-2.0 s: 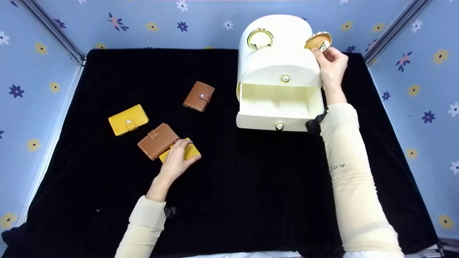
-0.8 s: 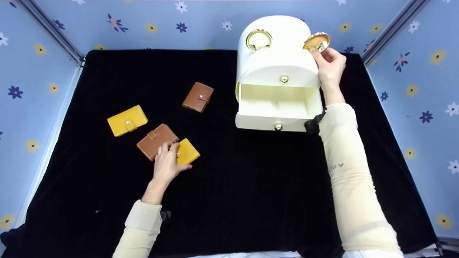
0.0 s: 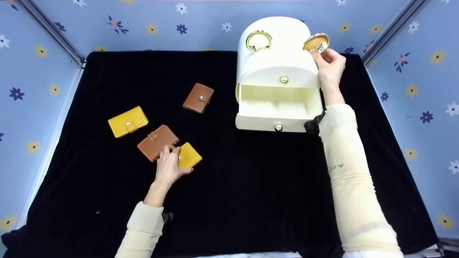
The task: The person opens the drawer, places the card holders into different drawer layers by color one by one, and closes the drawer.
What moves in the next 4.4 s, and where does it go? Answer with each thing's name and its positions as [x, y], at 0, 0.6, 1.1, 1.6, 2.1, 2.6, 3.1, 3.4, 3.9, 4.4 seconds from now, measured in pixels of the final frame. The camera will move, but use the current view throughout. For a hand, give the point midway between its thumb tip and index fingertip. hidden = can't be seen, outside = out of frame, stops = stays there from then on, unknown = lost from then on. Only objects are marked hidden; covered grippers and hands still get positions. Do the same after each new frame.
yellow card holder: [184, 157] [194, 155] [208, 149] [226, 136] [248, 119] [263, 104] [270, 98] [271, 99] [265, 110] [265, 110]
left hand: [182, 155] [192, 154] [205, 147] [223, 134] [247, 118] [260, 104] [268, 98] [270, 98] [268, 92] [244, 88]

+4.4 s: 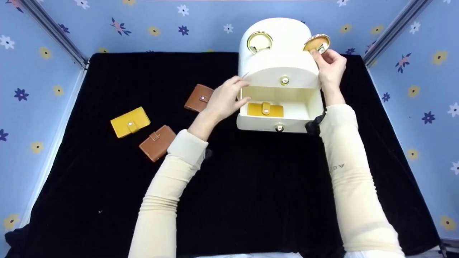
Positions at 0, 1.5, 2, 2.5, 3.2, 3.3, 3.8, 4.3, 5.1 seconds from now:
yellow card holder: [131, 123] [131, 123] [130, 121] [130, 121] [131, 121] [131, 121] [132, 121] [133, 118] [148, 111]
left hand: [245, 89] [155, 104] [138, 109] [134, 116] [134, 115] [134, 115] [135, 116] [135, 113] [148, 107]

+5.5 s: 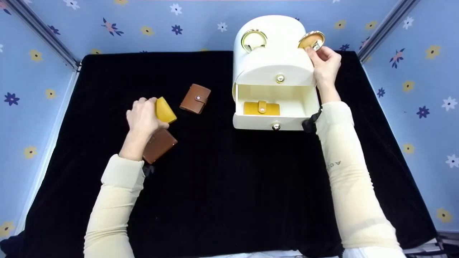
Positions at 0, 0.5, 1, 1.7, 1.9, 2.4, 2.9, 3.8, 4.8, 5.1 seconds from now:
yellow card holder: [156, 113] [173, 114] [196, 109] [232, 100] [240, 98] [255, 95] [261, 97] [257, 105] stops
left hand: [157, 109] [175, 111] [199, 107] [235, 98] [244, 97] [258, 96] [265, 96] [272, 98] [274, 122] [271, 126]

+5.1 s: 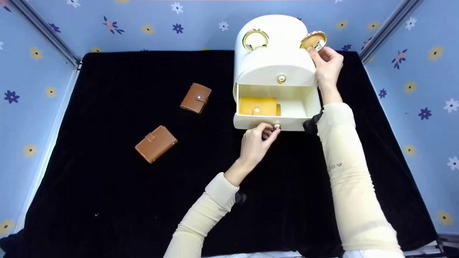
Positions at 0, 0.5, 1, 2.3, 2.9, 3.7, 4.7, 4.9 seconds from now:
deep white drawer with gold knob: [277, 118] [277, 118] [278, 117] [277, 96] stops
left hand: [271, 126] [273, 128] [274, 126] [272, 101] [271, 98] [266, 109] stops

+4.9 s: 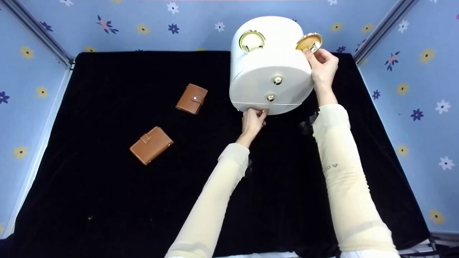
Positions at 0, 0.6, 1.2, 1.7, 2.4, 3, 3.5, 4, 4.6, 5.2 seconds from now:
shallow curved white drawer with gold knob: [267, 109] [267, 112] [268, 118] [268, 123] [270, 129] stops
left hand: [262, 112] [263, 118] [265, 129] [265, 137] [268, 147] [266, 150] [255, 150] [243, 149] [216, 136] [199, 116]

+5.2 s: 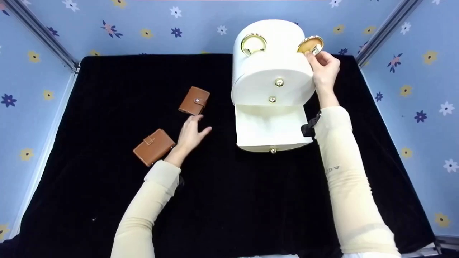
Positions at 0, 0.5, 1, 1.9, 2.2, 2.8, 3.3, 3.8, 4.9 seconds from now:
brown card holder with silver snap: [194, 101] [194, 101] [195, 101] [195, 101] [195, 100] [195, 100] [195, 102] [199, 108] [211, 121]
left hand: [202, 118] [193, 106] [192, 98] [194, 97] [194, 96] [193, 96] [193, 99] [195, 105] [206, 115]

